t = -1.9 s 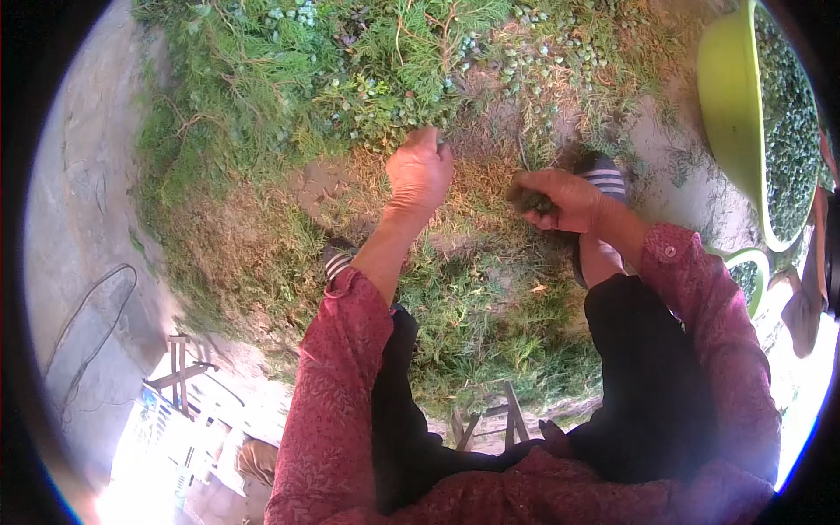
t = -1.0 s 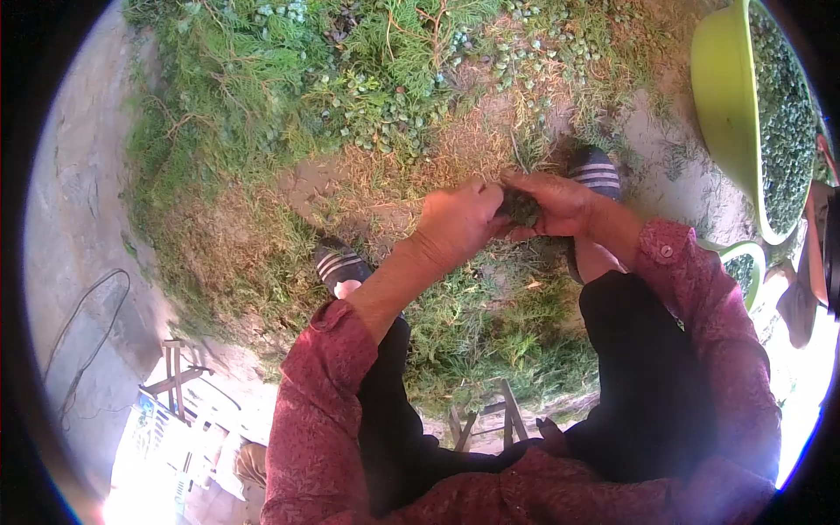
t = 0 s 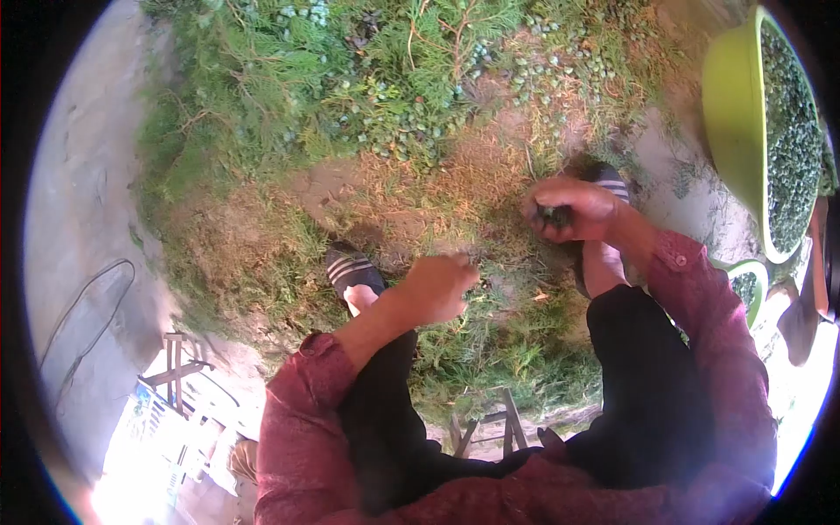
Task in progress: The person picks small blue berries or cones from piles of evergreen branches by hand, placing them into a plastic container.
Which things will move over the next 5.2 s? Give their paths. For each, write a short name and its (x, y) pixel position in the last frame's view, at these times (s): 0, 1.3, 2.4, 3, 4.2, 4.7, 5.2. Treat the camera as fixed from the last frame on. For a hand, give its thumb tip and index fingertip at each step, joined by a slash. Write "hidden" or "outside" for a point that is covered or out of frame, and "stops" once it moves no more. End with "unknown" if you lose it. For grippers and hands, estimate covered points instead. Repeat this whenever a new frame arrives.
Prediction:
handful of blue-green cones: (556, 215) (534, 216) (524, 217) (533, 220) (531, 220) (529, 225) hidden
left hand: (467, 297)/(465, 281) (447, 164)/(439, 162) (487, 217)/(484, 200) (442, 188)/(432, 174) (458, 193)/(451, 182) (508, 220)/(503, 205) (491, 296)/(487, 291)
right hand: (537, 200)/(529, 210) (516, 196)/(511, 211) (506, 198)/(501, 205) (513, 201)/(508, 212) (510, 201)/(507, 214) (507, 210)/(509, 218) (665, 242)/(662, 231)

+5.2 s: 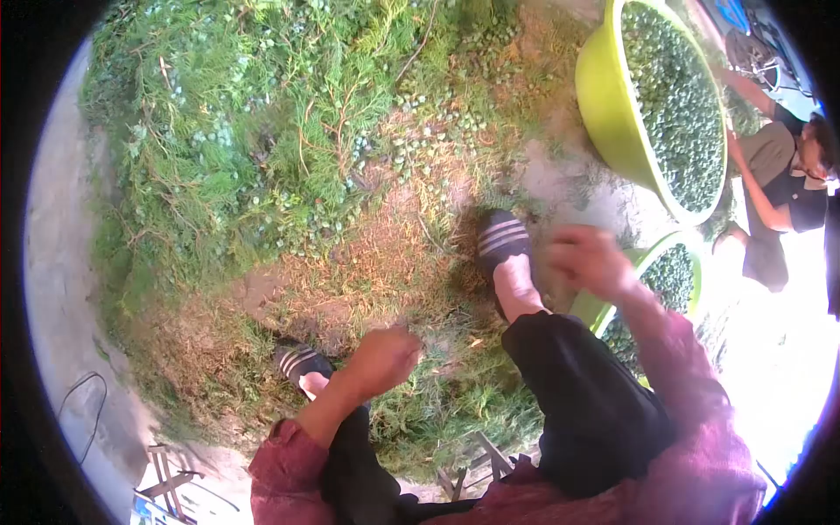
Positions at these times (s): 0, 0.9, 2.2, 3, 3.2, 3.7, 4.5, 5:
left hand: (417, 355)/(413, 352) (389, 397)/(380, 371) (400, 372)/(394, 352) (344, 366)/(336, 355) (345, 364)/(335, 355) (348, 364)/(337, 355) stops
right hand: (557, 262)/(553, 252) (497, 102)/(520, 80) (467, 219)/(467, 176) (410, 274)/(416, 261) (380, 253)/(383, 243) (360, 256)/(368, 256) (352, 231)/(352, 222) (353, 227)/(356, 220)

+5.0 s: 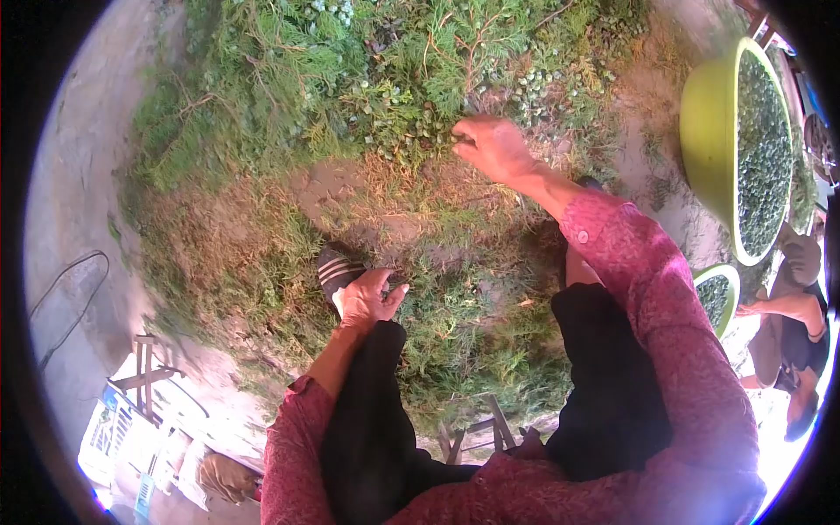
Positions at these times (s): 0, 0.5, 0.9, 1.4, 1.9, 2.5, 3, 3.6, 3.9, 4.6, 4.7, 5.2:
small handful of blue-green cones: hidden hidden hidden (488, 206) (498, 224) (527, 209) (552, 197) hidden hidden hidden hidden hidden
left hand: (405, 288)/(392, 277) (406, 289)/(391, 279) (405, 289)/(390, 278) (461, 227)/(459, 213) (489, 212)/(501, 212) (507, 221)/(512, 220) (536, 201)/(529, 187) (535, 213)/(528, 198) (534, 219)/(527, 223) (529, 258)/(527, 242) (526, 261)/(524, 246) (522, 262)/(519, 248)
right hand: (460, 145)/(464, 139) (473, 166)/(475, 162) (466, 134)/(469, 121) (479, 189)/(478, 195) (494, 240)/(504, 212) (561, 143)/(566, 138) (556, 185)/(540, 185) (532, 205)/(535, 210) (549, 192)/(544, 201) (557, 180)/(561, 182) (579, 152)/(582, 153) (583, 135)/(588, 131)

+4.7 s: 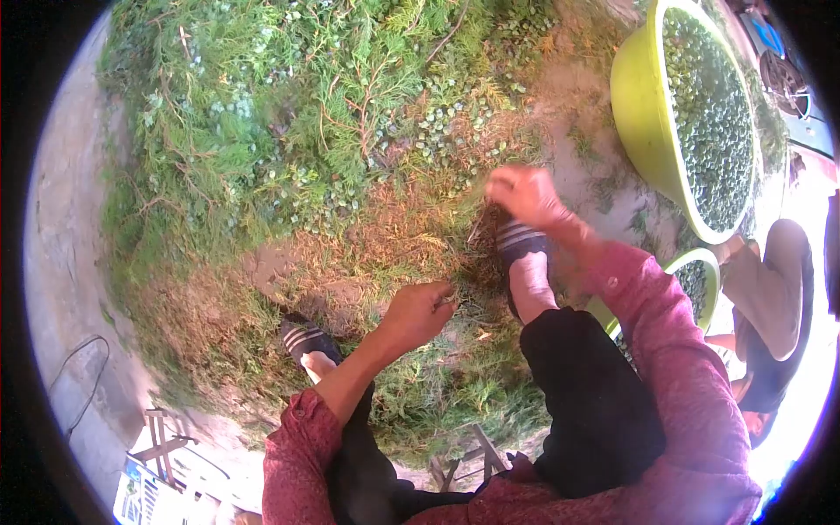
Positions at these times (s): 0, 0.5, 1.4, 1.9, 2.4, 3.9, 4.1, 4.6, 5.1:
small handful of blue-green cones: hidden hidden hidden hidden (515, 189) hidden hidden (557, 149) (544, 131)
left hand: (454, 309)/(451, 293) (452, 310)/(448, 295) (461, 291)/(455, 271) (458, 296)/(451, 276) (457, 300)/(451, 279) (459, 307)/(459, 282) (462, 311)/(460, 287) (463, 313)/(460, 291) (462, 314)/(458, 295)
right hand: (489, 186)/(495, 184) (496, 163)/(503, 156) (478, 166)/(489, 155) (491, 162)/(497, 153) (503, 171)/(501, 174) (513, 149)/(518, 144) (511, 153)/(517, 143) (554, 126)/(547, 126) (537, 112)/(534, 109)

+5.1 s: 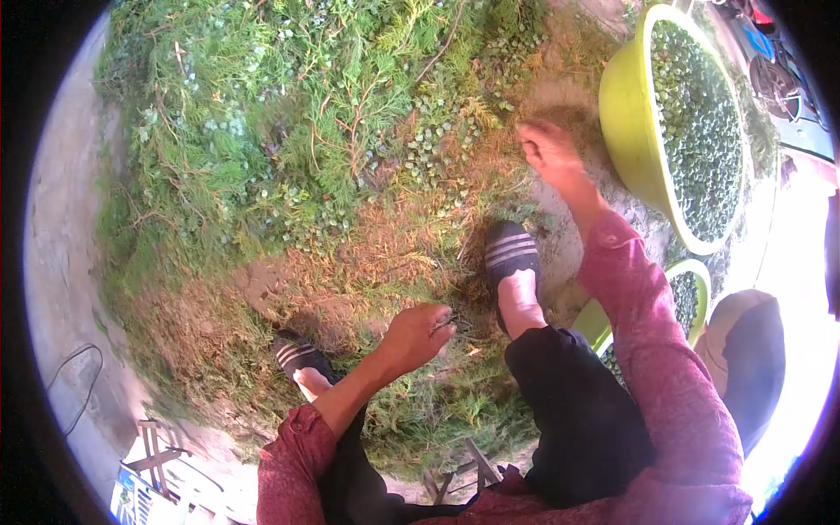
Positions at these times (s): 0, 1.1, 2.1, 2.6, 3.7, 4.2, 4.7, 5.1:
small handful of blue-green cones: (532, 150) (500, 222) hidden hidden hidden hidden hidden hidden
left hand: (451, 331)/(447, 312) (433, 284)/(421, 240) (415, 341)/(411, 336) (425, 353)/(426, 324) (433, 352)/(434, 328) (441, 353)/(439, 330) stops
right hand: (525, 131)/(522, 128) (479, 203)/(473, 206) (657, 298)/(652, 301) (508, 214)/(511, 198) (484, 195)/(481, 188) (459, 215)/(462, 202) (454, 202)/(458, 190) (472, 210)/(477, 202)

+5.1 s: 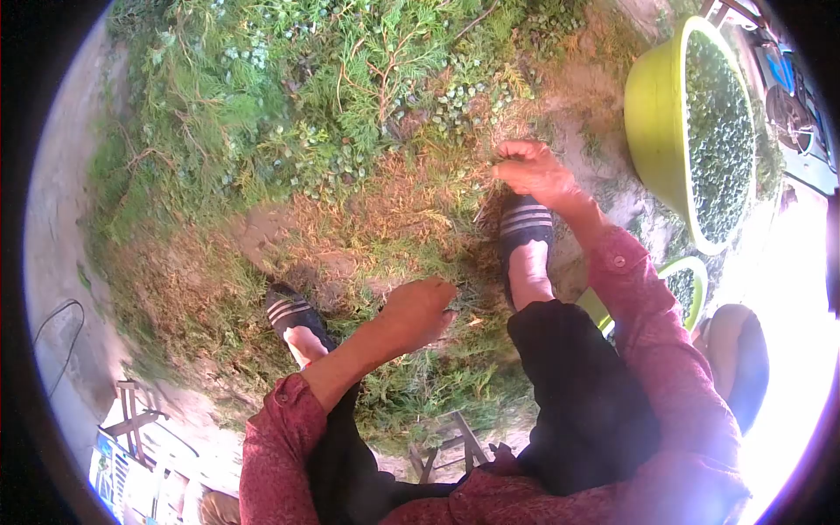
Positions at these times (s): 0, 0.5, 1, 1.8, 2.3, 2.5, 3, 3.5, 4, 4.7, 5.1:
small handful of blue-green cones: (488, 156) (488, 153) (491, 188) (487, 170) (485, 160) (468, 159) (491, 190) (488, 185) (484, 181) (482, 207) hidden
left hand: (452, 317)/(447, 299) (450, 320)/(450, 296) (449, 320)/(448, 295) (451, 320)/(446, 300) (452, 320)/(446, 299) (450, 322)/(445, 302) (451, 321)/(446, 302) (451, 311)/(446, 287) (456, 299)/(450, 278) (443, 280)/(434, 254) (445, 276)/(434, 247)
right hand: (500, 172)/(503, 165) (466, 165)/(477, 158) (475, 180)/(478, 176) (481, 203)/(480, 198) (470, 164)/(476, 157) (460, 163)/(468, 154) (473, 168)/(468, 172) (450, 194)/(452, 187) (466, 196)/(468, 186) (471, 192)/(468, 203) (471, 184)/(473, 177)

